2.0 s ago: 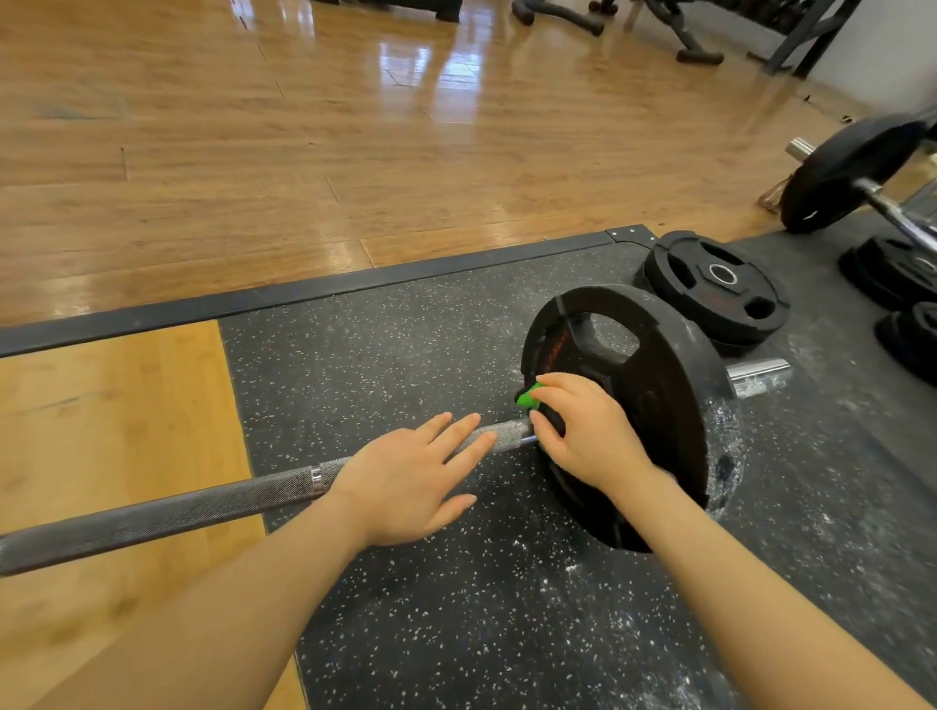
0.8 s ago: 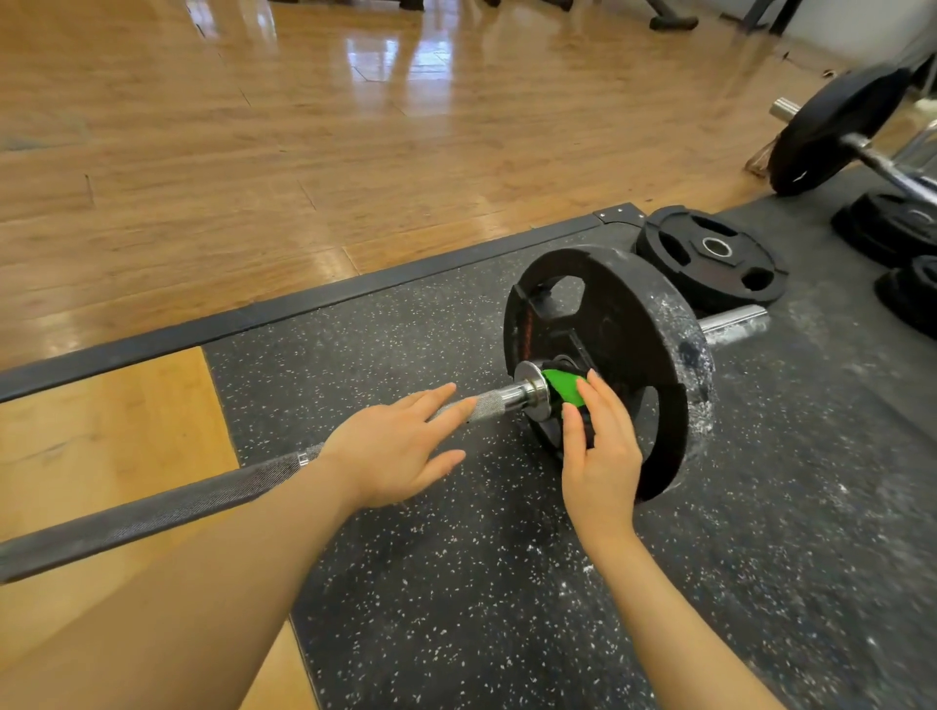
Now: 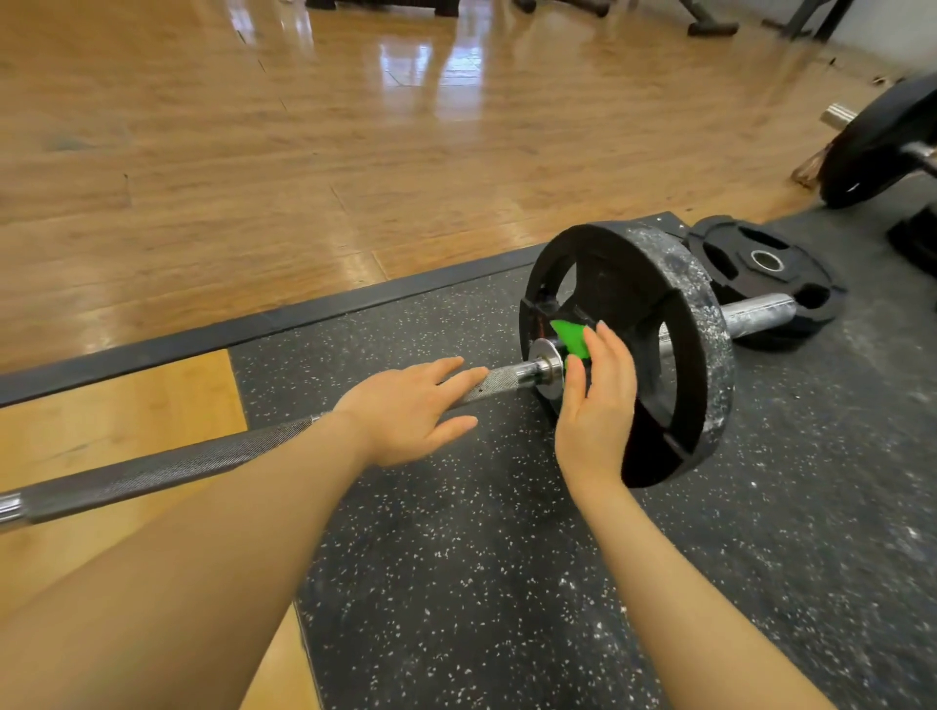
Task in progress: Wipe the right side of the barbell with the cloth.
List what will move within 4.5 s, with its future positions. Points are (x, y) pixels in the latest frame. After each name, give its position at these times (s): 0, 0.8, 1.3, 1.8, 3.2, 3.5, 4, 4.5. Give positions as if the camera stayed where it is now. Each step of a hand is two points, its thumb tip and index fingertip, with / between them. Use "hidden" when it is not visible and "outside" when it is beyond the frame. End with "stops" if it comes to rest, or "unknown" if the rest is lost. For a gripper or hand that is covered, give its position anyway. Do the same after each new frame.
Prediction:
green and black cloth: (571, 335) (547, 339) (579, 388) (834, 189) outside outside (772, 171) (668, 263)
left hand: (475, 415)/(487, 359) (474, 407)/(485, 353) (473, 371)/(476, 333) (562, 67)/(536, 89) unknown
right hand: (571, 358)/(586, 332) (544, 365)/(549, 332) (574, 420)/(577, 387) (884, 242)/(808, 212) unknown

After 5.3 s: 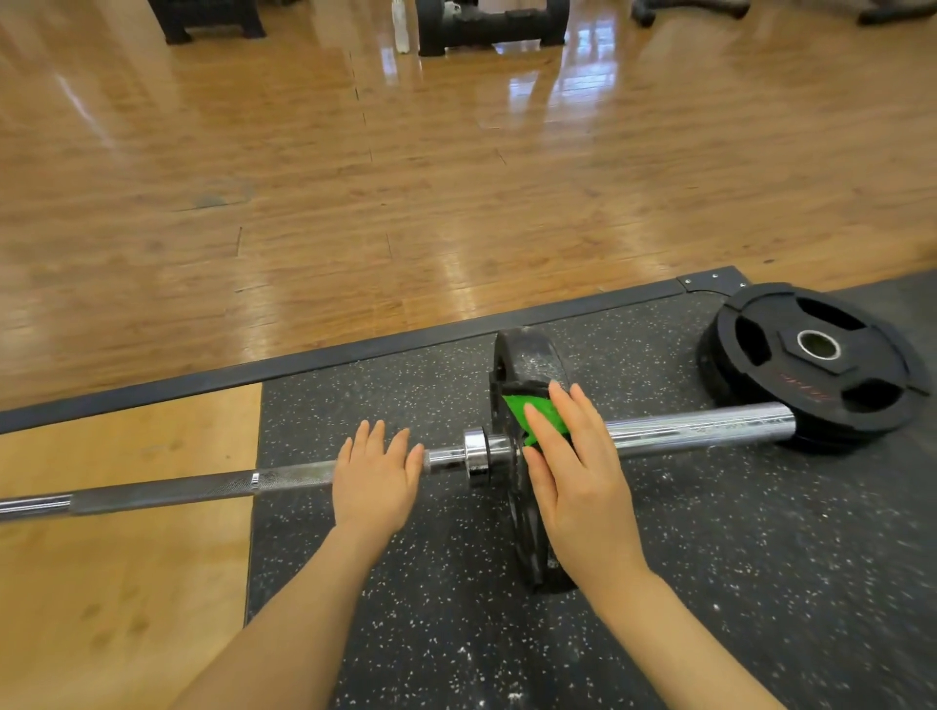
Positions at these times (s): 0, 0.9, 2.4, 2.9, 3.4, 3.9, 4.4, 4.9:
green and black cloth: (533, 411) (514, 346) (491, 338) (484, 334) (485, 327) (519, 410) (523, 433) (522, 435)
right hand: (533, 443)/(532, 405) (520, 365)/(519, 340) (498, 347)/(490, 333) (502, 336)/(479, 328) (498, 315)/(481, 322) (527, 437)/(509, 405) (530, 459)/(517, 423) (528, 461)/(518, 420)

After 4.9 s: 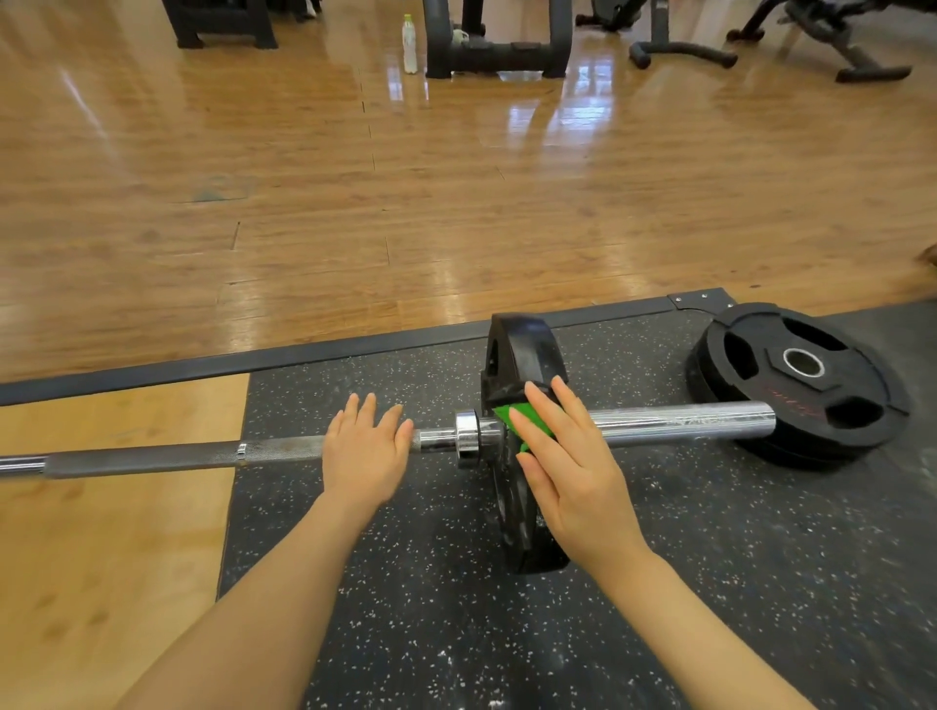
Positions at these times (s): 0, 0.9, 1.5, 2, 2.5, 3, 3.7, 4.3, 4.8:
green and black cloth: (518, 419) (533, 446) (573, 396) (533, 310) (521, 386) (510, 339) (524, 383) (515, 357) (580, 346)
steel barbell with black weight plate: (442, 438) (449, 439) (443, 404) (437, 384) (437, 380) (435, 367) (435, 367) (434, 366) (436, 380)
left hand: (406, 418)/(396, 400) (443, 475)/(437, 428) (441, 429)/(438, 382) (416, 414)/(405, 373) (418, 409)/(405, 368) (418, 398)/(407, 353) (417, 396)/(406, 353) (417, 393)/(405, 351) (420, 409)/(408, 368)
right hand: (524, 444)/(515, 405) (532, 475)/(533, 434) (570, 428)/(575, 388) (533, 335)/(535, 303) (521, 414)/(526, 377) (510, 360)/(512, 328) (509, 411)/(522, 374) (501, 387)/(508, 352) (571, 380)/(577, 341)

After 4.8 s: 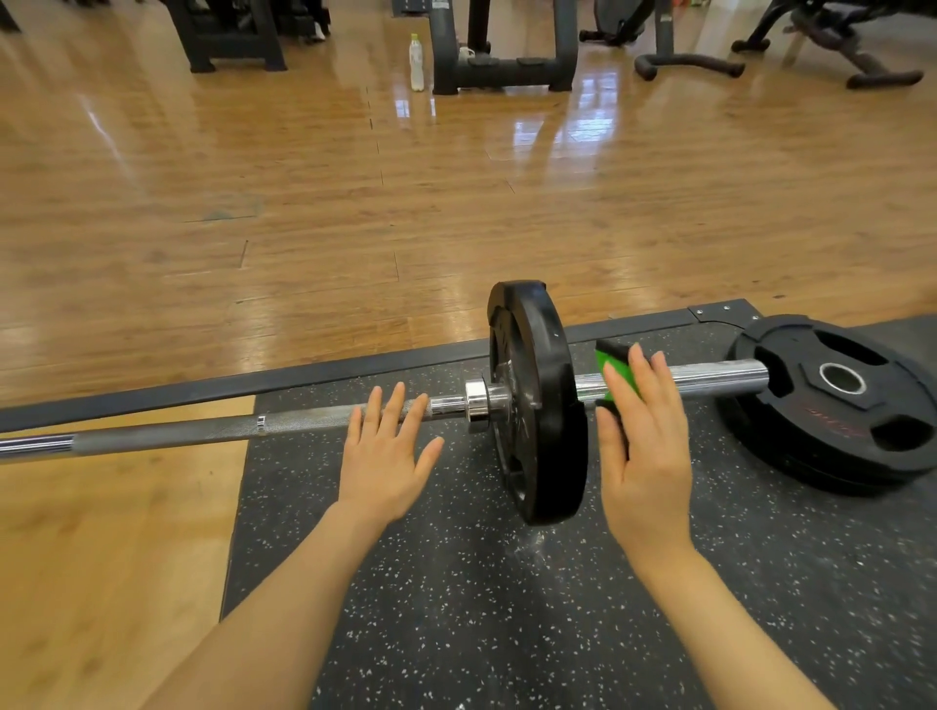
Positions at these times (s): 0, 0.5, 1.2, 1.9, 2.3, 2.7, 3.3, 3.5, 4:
green and black cloth: (615, 369) (648, 381) (695, 408) (574, 550) (570, 538) (576, 624) (576, 537) (556, 466) (555, 471)
steel barbell with black weight plate: (452, 404) (458, 458) (462, 574) (463, 613) (464, 611) (466, 614) stops
left hand: (436, 436)/(422, 391) (441, 498)/(425, 443) (432, 502)/(413, 455) (435, 543)/(410, 501) (440, 542)/(413, 502) (440, 543)/(415, 499) (441, 550)/(418, 501) (442, 550)/(418, 500) (432, 555)/(420, 548)
right hand: (605, 406)/(611, 363) (640, 422)/(640, 369) (696, 453)/(684, 398) (576, 598)/(561, 553) (583, 584)/(553, 526) (606, 673)/(552, 615) (605, 536)/(556, 521) (579, 456)/(545, 457) (573, 454)/(541, 466)

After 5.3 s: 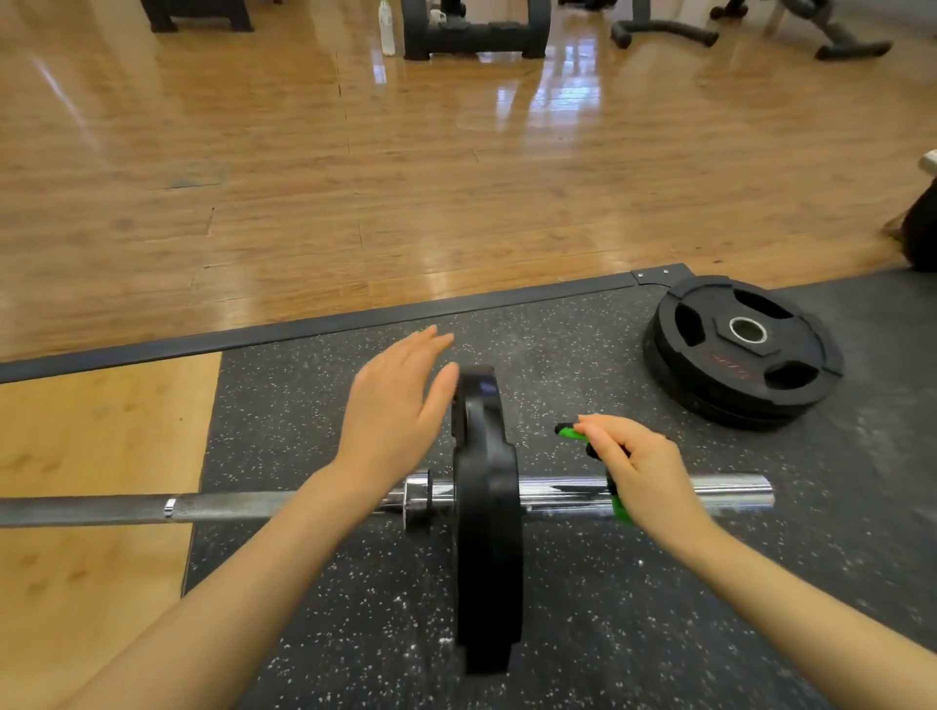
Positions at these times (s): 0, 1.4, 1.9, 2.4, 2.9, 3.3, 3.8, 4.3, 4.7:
green and black cloth: (583, 439) (504, 489) (527, 494) (509, 507) (506, 485) (505, 483) (529, 499) stops
steel barbell with black weight plate: (397, 499) (456, 512) (463, 517) (442, 517) (447, 516) (446, 515) (446, 513) (446, 498) (451, 510)
left hand: (450, 365)/(448, 336) (512, 398)/(515, 399) (513, 397)/(513, 400) (513, 395)/(513, 400) (512, 394)/(513, 400) (511, 392)/(512, 397) (516, 395)/(514, 404) (516, 379)/(508, 395) (514, 398)/(509, 386)
right hand: (587, 429)/(569, 442) (511, 493)/(511, 472) (534, 527)/(529, 473) (514, 549)/(507, 471) (511, 485)/(519, 486) (512, 477)/(522, 489) (534, 481)/(543, 488) (527, 483)/(528, 460) (523, 494)/(534, 466)

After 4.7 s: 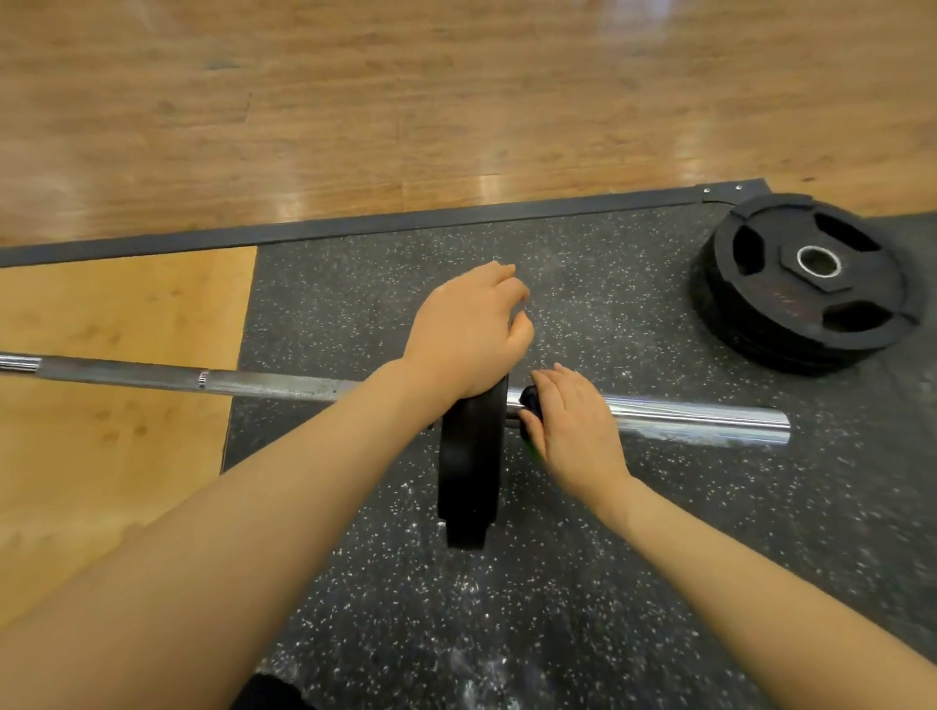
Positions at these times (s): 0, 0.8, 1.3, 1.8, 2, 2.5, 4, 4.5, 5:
green and black cloth: (529, 408) (534, 511) (550, 581) hidden hidden hidden (536, 615) hidden hidden
steel barbell with black weight plate: (445, 413) (446, 506) (363, 531) (358, 544) (359, 544) (357, 549) (320, 614) (328, 647) (325, 655)
left hand: (517, 309)/(519, 298) (550, 376)/(534, 344) (539, 485)/(520, 439) (516, 482)/(510, 427) (513, 486)/(508, 430) (506, 493)/(506, 450) (529, 550)/(528, 498) (501, 635)/(508, 592) (497, 642)/(502, 604)
right hand: (524, 408)/(541, 383) (527, 528)/(537, 480) (564, 542)/(558, 510) (514, 541)/(513, 523) (493, 547)/(497, 513) (512, 552)/(517, 537) (534, 635)/(543, 599) (488, 661)/(482, 621) (486, 662)/(483, 633)

